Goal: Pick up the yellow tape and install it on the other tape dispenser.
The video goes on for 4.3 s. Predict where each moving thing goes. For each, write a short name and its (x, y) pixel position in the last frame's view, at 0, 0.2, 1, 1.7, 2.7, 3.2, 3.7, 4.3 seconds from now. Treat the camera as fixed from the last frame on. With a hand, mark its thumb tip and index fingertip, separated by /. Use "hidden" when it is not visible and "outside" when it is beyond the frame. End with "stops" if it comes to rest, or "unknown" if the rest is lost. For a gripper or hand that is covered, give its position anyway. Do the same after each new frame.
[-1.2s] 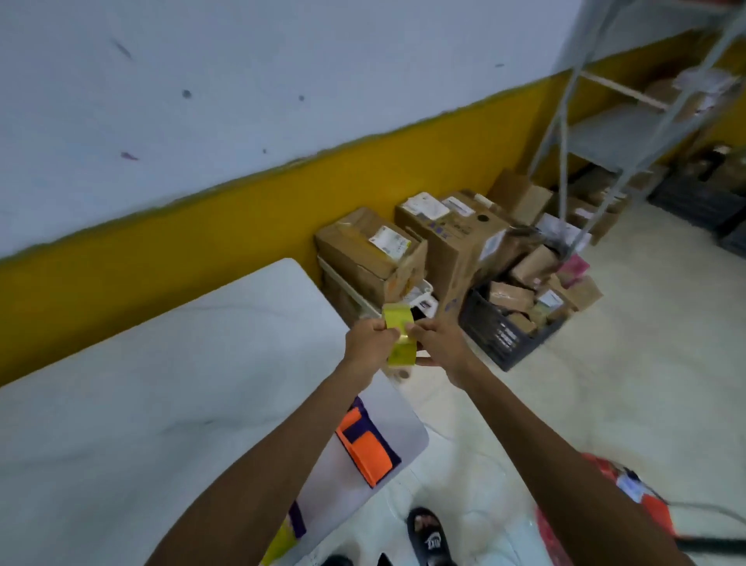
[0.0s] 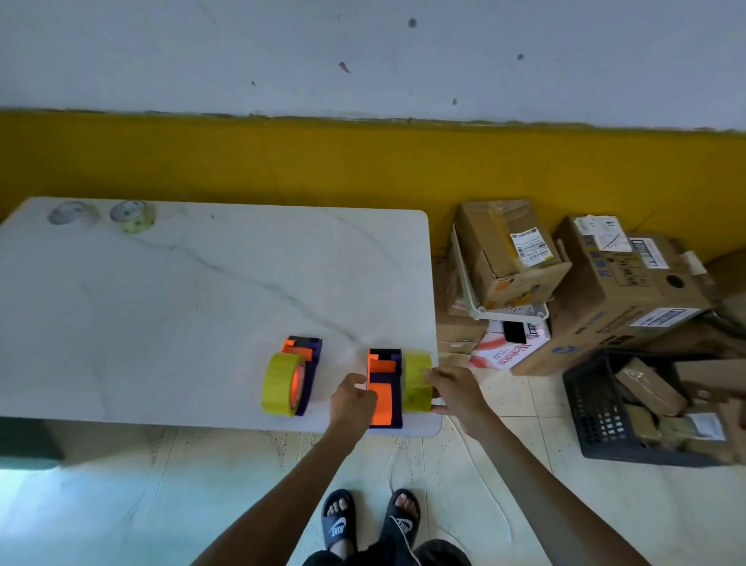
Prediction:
yellow tape roll: (417, 380) (411, 386) (380, 402) (382, 403) (374, 391) (370, 397) (362, 401) (340, 380)
orange and blue tape dispenser: (385, 387) (384, 387) (385, 380) (381, 388) (376, 377) (373, 380) (369, 380) (352, 348)
left hand: (367, 397)/(367, 380) (366, 379)/(372, 365) (373, 394)/(371, 380) (374, 388)/(372, 390) (388, 404)/(358, 392) (383, 407)/(354, 399) (364, 420)/(347, 403) (346, 400)/(330, 384)
right hand: (427, 373)/(422, 383) (420, 376)/(414, 384) (388, 391)/(386, 398) (377, 369)/(386, 378) (382, 361)/(388, 363) (401, 340)/(398, 347) (415, 316)/(415, 320) (361, 350)/(357, 350)

